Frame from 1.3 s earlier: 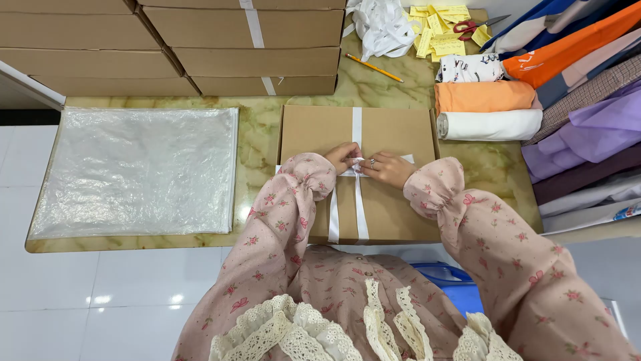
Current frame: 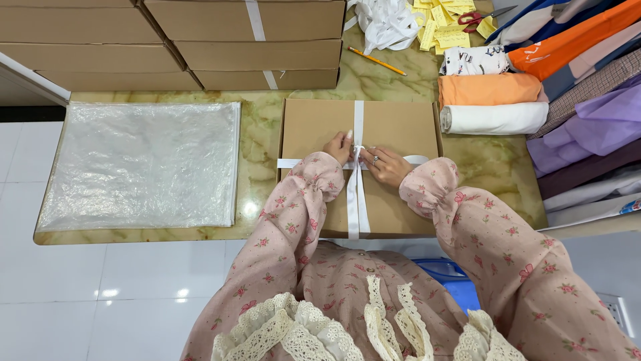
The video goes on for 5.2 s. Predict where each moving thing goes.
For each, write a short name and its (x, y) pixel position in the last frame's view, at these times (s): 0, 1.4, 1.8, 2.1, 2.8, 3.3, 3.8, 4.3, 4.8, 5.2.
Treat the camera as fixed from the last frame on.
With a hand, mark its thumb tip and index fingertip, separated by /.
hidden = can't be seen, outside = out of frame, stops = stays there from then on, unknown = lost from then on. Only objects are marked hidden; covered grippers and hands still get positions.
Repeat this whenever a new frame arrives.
left hand: (349, 134)/(350, 139) (346, 143)/(346, 142) (327, 153)/(327, 152) (323, 157)/(323, 155) (332, 157)/(330, 154) (342, 156)/(337, 148) (332, 161)/(328, 161) (323, 142)/(318, 141) (363, 162)/(361, 158) (368, 161)/(363, 158)
right hand: (365, 160)/(363, 158) (374, 153)/(374, 156) (385, 147)/(385, 156) (388, 150)/(386, 156) (387, 167)/(390, 162) (382, 157)/(382, 140) (386, 164)/(386, 161) (389, 151)/(388, 146) (379, 150)/(379, 151) (379, 143)/(383, 147)

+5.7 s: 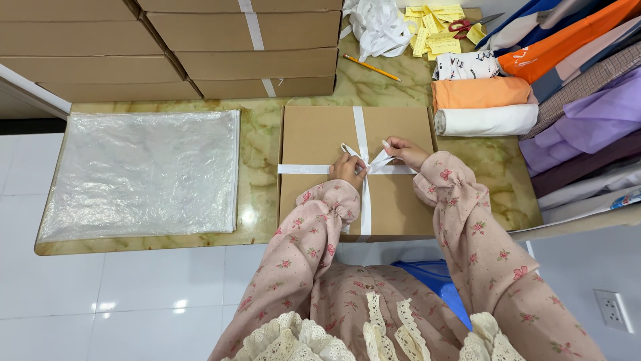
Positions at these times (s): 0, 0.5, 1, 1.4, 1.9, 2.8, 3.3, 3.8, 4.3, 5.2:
left hand: (367, 171)/(362, 168) (375, 166)/(367, 157) (368, 168)/(366, 162) (357, 161)/(354, 153) (342, 146)/(338, 145) (335, 178)/(329, 174) (345, 192)/(341, 187) (310, 148)/(313, 149) (324, 101)/(328, 105) (351, 74)/(354, 77)
right hand: (382, 148)/(384, 153) (377, 138)/(381, 146) (376, 145)/(379, 149) (393, 133)/(392, 127) (385, 151)/(391, 155) (397, 178)/(402, 168) (388, 195)/(394, 189) (441, 158)/(437, 166) (426, 110)/(424, 117) (390, 92)/(393, 86)

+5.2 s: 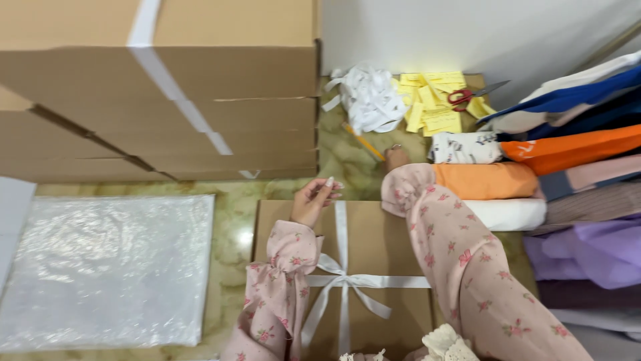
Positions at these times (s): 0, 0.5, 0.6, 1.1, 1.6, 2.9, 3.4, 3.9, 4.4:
yellow pencil: (367, 144) (469, 142) (463, 142) (423, 135) (440, 135) (459, 137) (469, 131) (457, 142) (430, 128)
yellow handwritten paper slip: hidden hidden hidden (434, 121) (436, 105) (461, 109) (451, 105) (452, 121) (415, 92)
left hand: (331, 182)/(336, 183) (374, 158)/(378, 160) (374, 154)/(379, 155) (368, 149)/(372, 152) (366, 154)/(369, 157) (364, 160)/(368, 163) stops
right hand: (383, 163)/(387, 155) (454, 126)/(452, 129) (449, 134)/(464, 129) (423, 130)/(445, 121) (446, 124)/(460, 120) (472, 123)/(476, 124) (462, 109)/(481, 112) (465, 129)/(469, 132) (428, 111)/(434, 111)

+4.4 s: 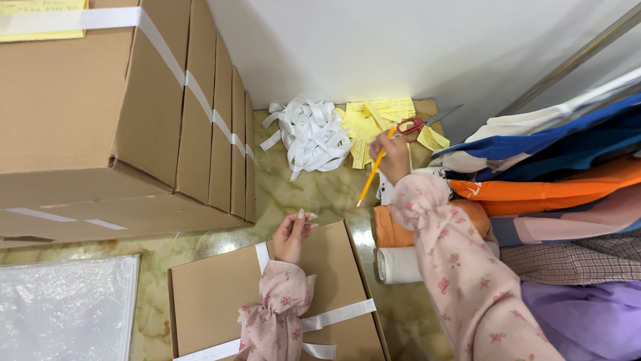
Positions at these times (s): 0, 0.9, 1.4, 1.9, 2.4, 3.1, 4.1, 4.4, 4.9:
yellow pencil: (376, 166) (383, 167) (370, 157) (393, 143) (435, 161) (396, 233) outside outside outside
yellow paper note: hidden hidden hidden hidden (380, 155) (352, 189) (306, 320) (280, 340) (236, 349)
yellow handwritten paper slip: (362, 124) (354, 113) stops
left hand: (301, 212)/(307, 214) (301, 212)/(308, 214) (299, 215)/(305, 216) (298, 216)/(304, 219) (302, 218)/(308, 220) (321, 218)/(324, 214) (291, 299)/(288, 289) (263, 320)/(262, 320) (216, 343)/(221, 345)
right hand: (373, 147)/(377, 149) (378, 165)/(390, 155) (366, 160)/(384, 150) (383, 150)/(399, 146) (389, 162)/(396, 161) (377, 195)/(395, 206) (320, 329)/(353, 349) (295, 351)/outside (249, 355)/outside

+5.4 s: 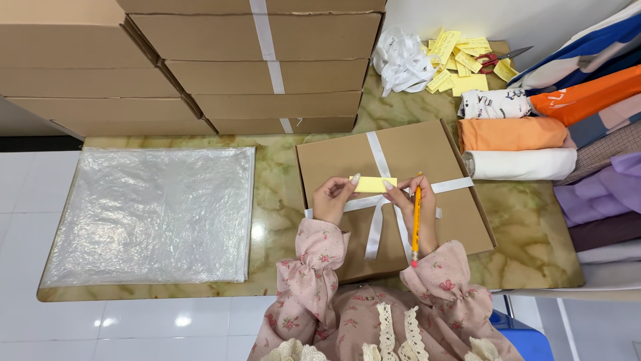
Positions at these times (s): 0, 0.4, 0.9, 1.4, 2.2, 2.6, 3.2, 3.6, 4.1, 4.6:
yellow pencil: (417, 220) (414, 204) (423, 214) (424, 215) (420, 221) (412, 221) (420, 229) (411, 223) stops
left hand: (356, 180)/(353, 182) (358, 176)/(349, 174) (364, 181)/(358, 173) (360, 182)/(347, 171) (362, 188)/(354, 181) (354, 188)/(352, 181) (373, 192)/(369, 188) (369, 190)/(366, 193) (374, 191)/(373, 193) (366, 190)/(369, 192)
right hand: (389, 184)/(411, 189) (392, 178)/(415, 180) (388, 181)/(410, 183) (387, 182)/(409, 185) (382, 187)/(406, 193) (380, 182)/(398, 197) (393, 177)/(406, 196) (377, 179)/(393, 192) (379, 181)/(397, 196) (386, 179)/(399, 195)

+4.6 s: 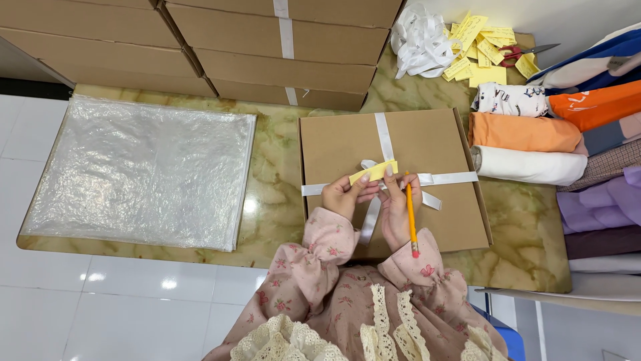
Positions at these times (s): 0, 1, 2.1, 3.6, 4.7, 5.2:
yellow pencil: (412, 216) (407, 214) (385, 191) (381, 202) (382, 202) (387, 203)
yellow paper note: (374, 172) (338, 210) (332, 213) stops
left hand: (367, 175)/(369, 177) (334, 208)/(328, 204) (339, 219)/(330, 203) (333, 221)/(313, 202) stops
right hand: (390, 166)/(401, 184) (379, 183)/(357, 182) (340, 196)/(348, 202) (333, 205)/(342, 212) (336, 204)/(347, 212) (340, 203)/(349, 211)

